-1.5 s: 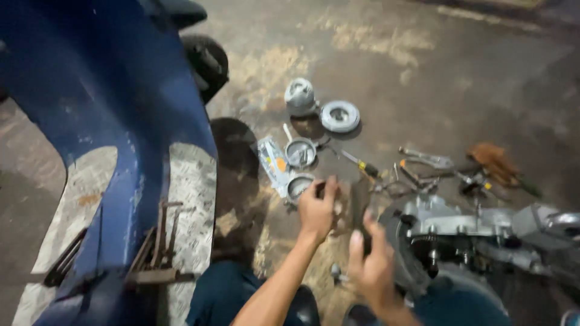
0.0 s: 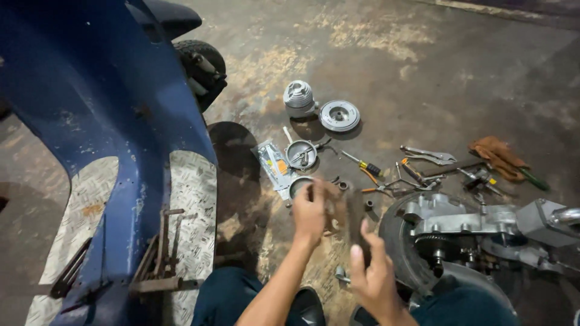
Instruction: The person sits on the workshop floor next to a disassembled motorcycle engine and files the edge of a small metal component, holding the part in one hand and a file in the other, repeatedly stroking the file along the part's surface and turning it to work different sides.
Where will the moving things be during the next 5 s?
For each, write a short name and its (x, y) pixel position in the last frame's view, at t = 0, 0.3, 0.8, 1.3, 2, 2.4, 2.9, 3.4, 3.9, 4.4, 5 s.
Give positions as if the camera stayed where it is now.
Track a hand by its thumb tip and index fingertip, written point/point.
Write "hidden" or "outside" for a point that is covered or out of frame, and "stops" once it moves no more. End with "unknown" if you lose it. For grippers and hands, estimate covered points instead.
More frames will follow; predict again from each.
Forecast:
rusty metal bracket: (333, 208) (327, 206) (338, 214) (329, 206) (328, 206) (341, 220) (341, 224) (331, 214) (330, 214) (344, 224) (335, 213)
left hand: (324, 183)/(329, 189) (315, 180)/(325, 194) (330, 186)/(334, 193) (312, 178)/(323, 195) (313, 179)/(329, 192) (332, 190)/(338, 196) (328, 194)/(336, 207) (316, 187)/(325, 198) (312, 185)/(328, 199) (335, 195)/(337, 199) (324, 186)/(330, 186)
right hand: (358, 251)/(366, 228) (349, 256)/(354, 236) (356, 250)/(363, 226) (352, 253)/(358, 229) (349, 256)/(355, 235) (360, 250)/(365, 229) (359, 254)/(367, 227) (354, 258)/(360, 236) (352, 260)/(359, 236) (365, 256)/(373, 230) (354, 251)/(362, 225)

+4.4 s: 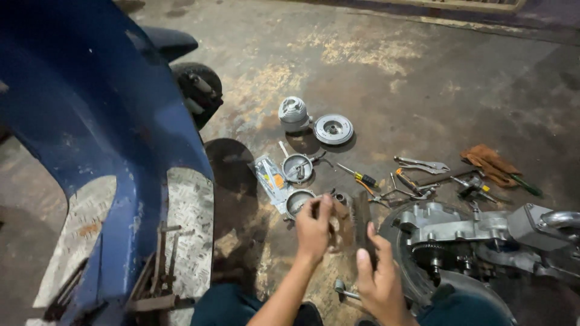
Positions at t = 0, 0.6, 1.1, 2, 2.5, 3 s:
rusty metal bracket: (339, 227) (330, 217) (331, 221) (332, 221) (326, 215) (332, 216)
dark flat file: (362, 226) (350, 222) (350, 221) (348, 223) (345, 220) (380, 213)
left hand: (328, 199)/(331, 203) (318, 190)/(324, 191) (318, 196)/(324, 200) (321, 196)/(327, 200) (316, 192)/(319, 194) (311, 185)/(330, 200)
right hand: (361, 258)/(368, 233) (350, 254)/(356, 228) (350, 251)/(357, 226) (349, 252)/(357, 231) (348, 252)/(352, 231) (375, 247)/(393, 215)

